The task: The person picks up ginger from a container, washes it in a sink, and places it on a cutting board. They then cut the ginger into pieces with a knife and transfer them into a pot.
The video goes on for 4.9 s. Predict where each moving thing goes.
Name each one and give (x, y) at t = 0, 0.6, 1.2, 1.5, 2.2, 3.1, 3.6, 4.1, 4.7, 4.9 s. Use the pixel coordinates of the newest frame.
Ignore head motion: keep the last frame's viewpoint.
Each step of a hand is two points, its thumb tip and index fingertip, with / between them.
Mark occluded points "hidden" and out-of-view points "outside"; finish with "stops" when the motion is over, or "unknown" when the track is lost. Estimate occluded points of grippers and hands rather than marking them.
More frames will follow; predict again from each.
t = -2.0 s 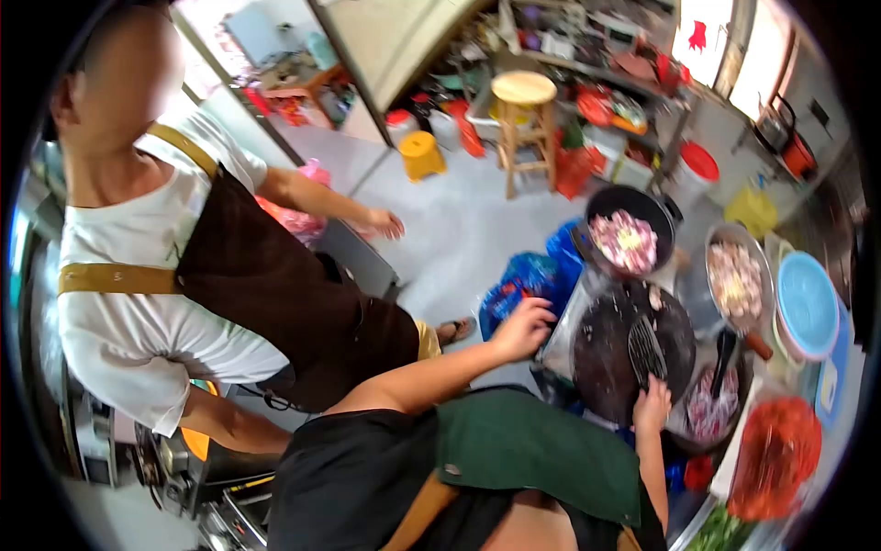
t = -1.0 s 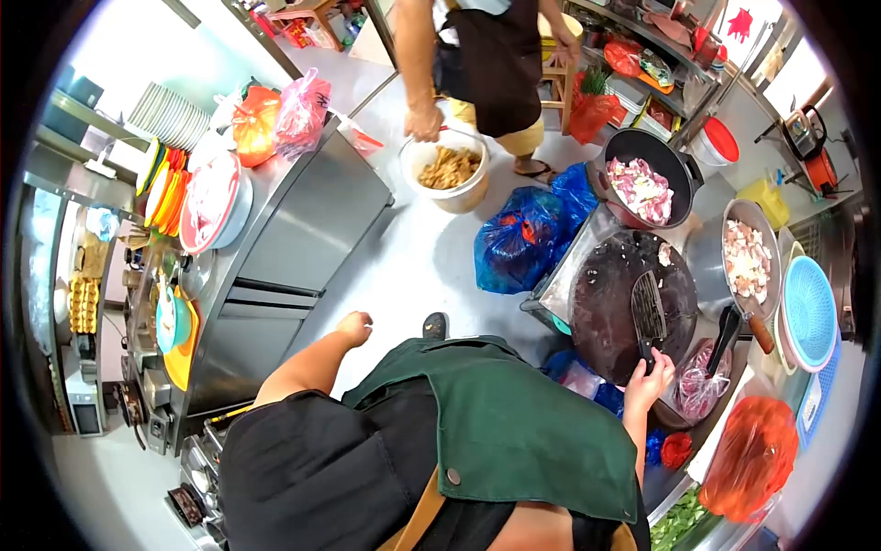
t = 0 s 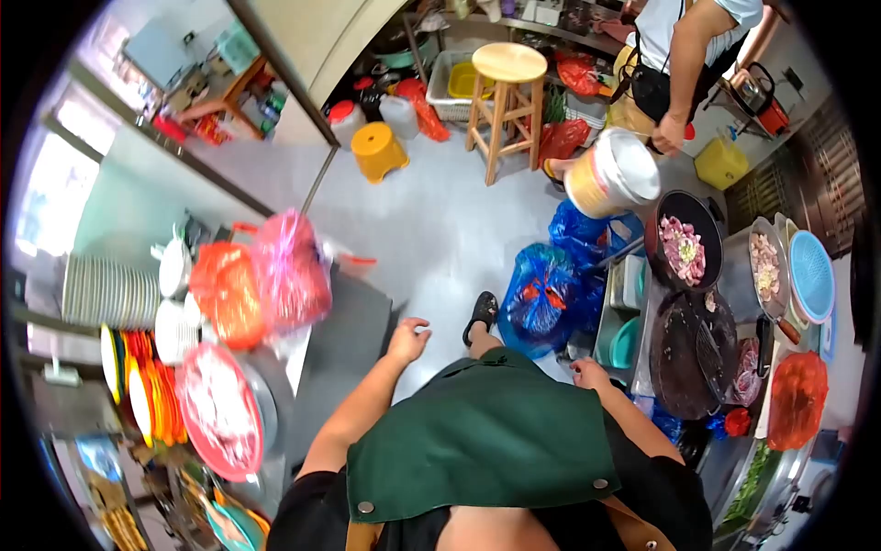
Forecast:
knobbly ginger root: hidden hidden hidden hidden hidden hidden hidden hidden (602, 124) (622, 126)
white plastic container: (754, 279) (754, 279) (754, 279) (754, 279) (595, 139) (598, 142) (603, 137) (598, 130) stops
left hand: (429, 333)/(425, 326) (450, 160)/(448, 158) (566, 65)/(569, 64) (598, 99)/(597, 102) (594, 119)/(591, 119) (589, 138)/(588, 140) (587, 137)/(586, 139) (592, 125)/(590, 127) (594, 117)/(598, 121) (597, 116)/(599, 120)
right hand: (576, 377)/(572, 368) (584, 205)/(583, 203) (601, 169)/(602, 173) (606, 151)/(604, 156) (596, 141)/(594, 143) (598, 142)/(595, 145) (602, 137)/(599, 140) (613, 131)/(618, 138) (604, 117)/(606, 119) (619, 123)/(621, 127)

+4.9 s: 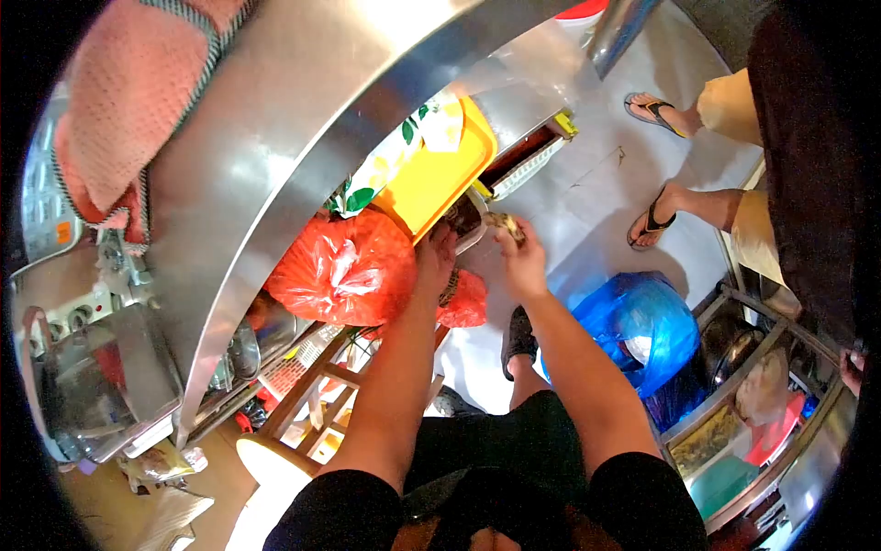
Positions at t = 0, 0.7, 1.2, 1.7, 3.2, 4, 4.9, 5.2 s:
knobbly ginger root: (505, 225) outside outside outside (771, 533) hidden hidden hidden
left hand: (428, 225)/(440, 222) outside outside outside unknown
right hand: (497, 232)/(503, 221) outside outside outside outside unknown

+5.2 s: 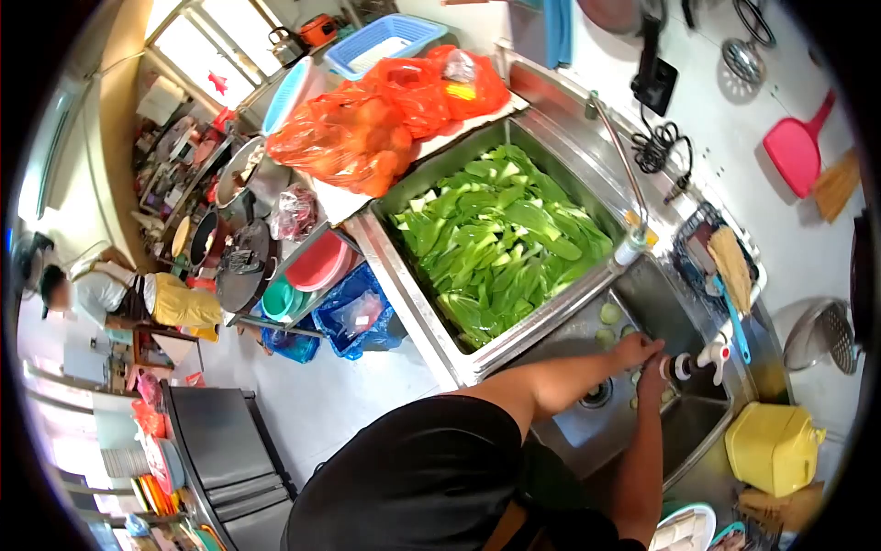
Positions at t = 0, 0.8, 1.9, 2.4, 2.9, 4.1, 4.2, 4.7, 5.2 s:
left hand: (657, 342)/(645, 351) (644, 350)/(642, 352) (659, 360)/(667, 364) (652, 371)/(657, 376) (645, 361)/(650, 354) (621, 338)/(634, 361) (618, 350)/(631, 365) (580, 387)/(575, 401) (290, 305)/(298, 309)
right hand: (657, 350)/(650, 350) (653, 352)/(647, 360) (658, 356)/(655, 353) (647, 362)/(650, 366) (640, 361)/(649, 347) (697, 387)/(718, 364) (708, 402)/(723, 379) (586, 402)/(594, 387) (454, 325)/(466, 315)

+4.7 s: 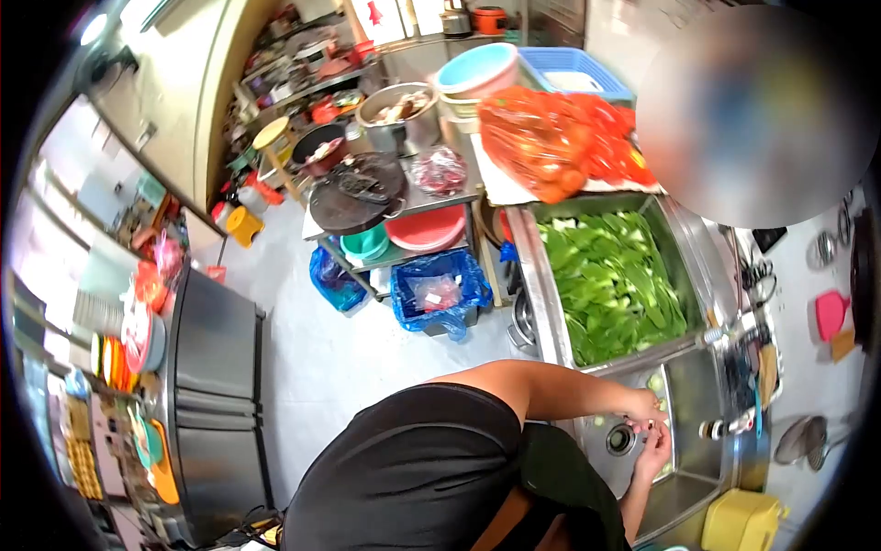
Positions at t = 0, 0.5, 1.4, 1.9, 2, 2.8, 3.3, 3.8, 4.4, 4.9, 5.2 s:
black-handled cleaver: (363, 187) (363, 187) (359, 186) (363, 186) (366, 191) (369, 201) (385, 190) (396, 208) (380, 203) (345, 205) (338, 203)
knobbly ginger root: hidden hidden (311, 195) (341, 192) (343, 191) (353, 189) (354, 189) (405, 159) stops
left hand: (664, 414)/(652, 425) (445, 252)/(446, 260) (314, 201)/(314, 197) (340, 200)/(341, 192) (343, 198)/(345, 191) (336, 191)/(342, 179) (352, 192)/(354, 185) (402, 164)/(400, 160) (339, 192)/(337, 191) (336, 199)/(340, 198) (337, 206)/(340, 205)
right hand: (655, 430)/(660, 422) (585, 336)/(596, 332) (372, 186)/(377, 174) (360, 200)/(367, 190) (360, 205)/(369, 198) (360, 213)/(371, 209) (371, 206)/(381, 201) (380, 224)/(389, 221) (368, 216)/(379, 213) (339, 212)/(348, 208) (336, 212)/(341, 210)

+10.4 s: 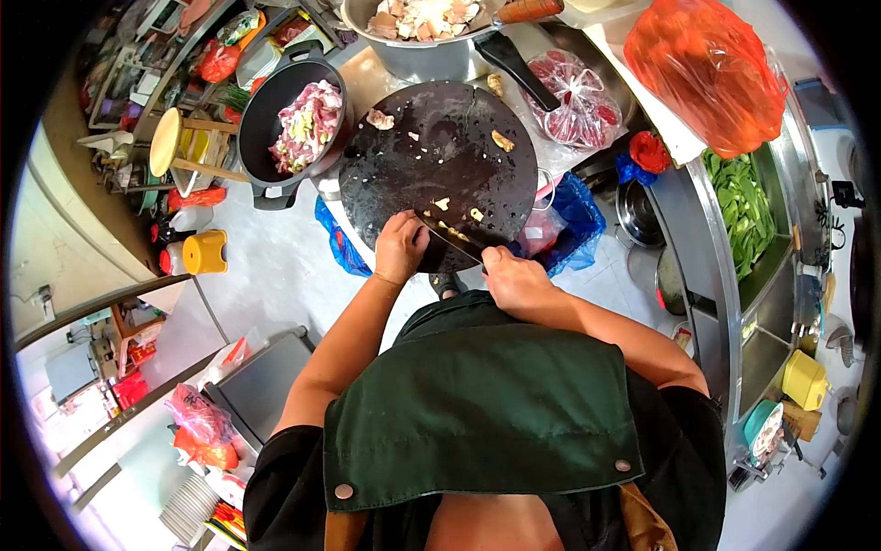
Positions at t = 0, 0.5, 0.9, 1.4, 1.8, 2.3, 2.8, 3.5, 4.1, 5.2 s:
black-handled cleaver: (452, 238) (460, 238) (455, 235) (473, 238) (470, 240) (462, 242) (441, 217) (431, 234) (452, 240) (454, 235)
small oblong ginger piece: (502, 141) (502, 141) (502, 141) (502, 141) (498, 140) (423, 227) stops
small ginger knob: hidden hidden (431, 217) (425, 183) (421, 157) stops
left hand: (422, 229)/(421, 225) (430, 227)/(427, 223) (431, 228)/(426, 224) (436, 153)/(431, 141) (489, 146)/(491, 137) (422, 234)/(416, 230) (418, 229)/(413, 232) (416, 227)/(417, 229) (418, 226)/(413, 225) (418, 238)/(422, 235)
right hand: (486, 275)/(492, 262) (491, 276)/(497, 261) (479, 269)/(488, 257) (513, 274)/(518, 261) (502, 274)/(506, 256) (492, 272)/(498, 255) (468, 248)/(478, 237) (477, 262)/(478, 255) (488, 274)/(497, 261) (484, 261)/(493, 249)

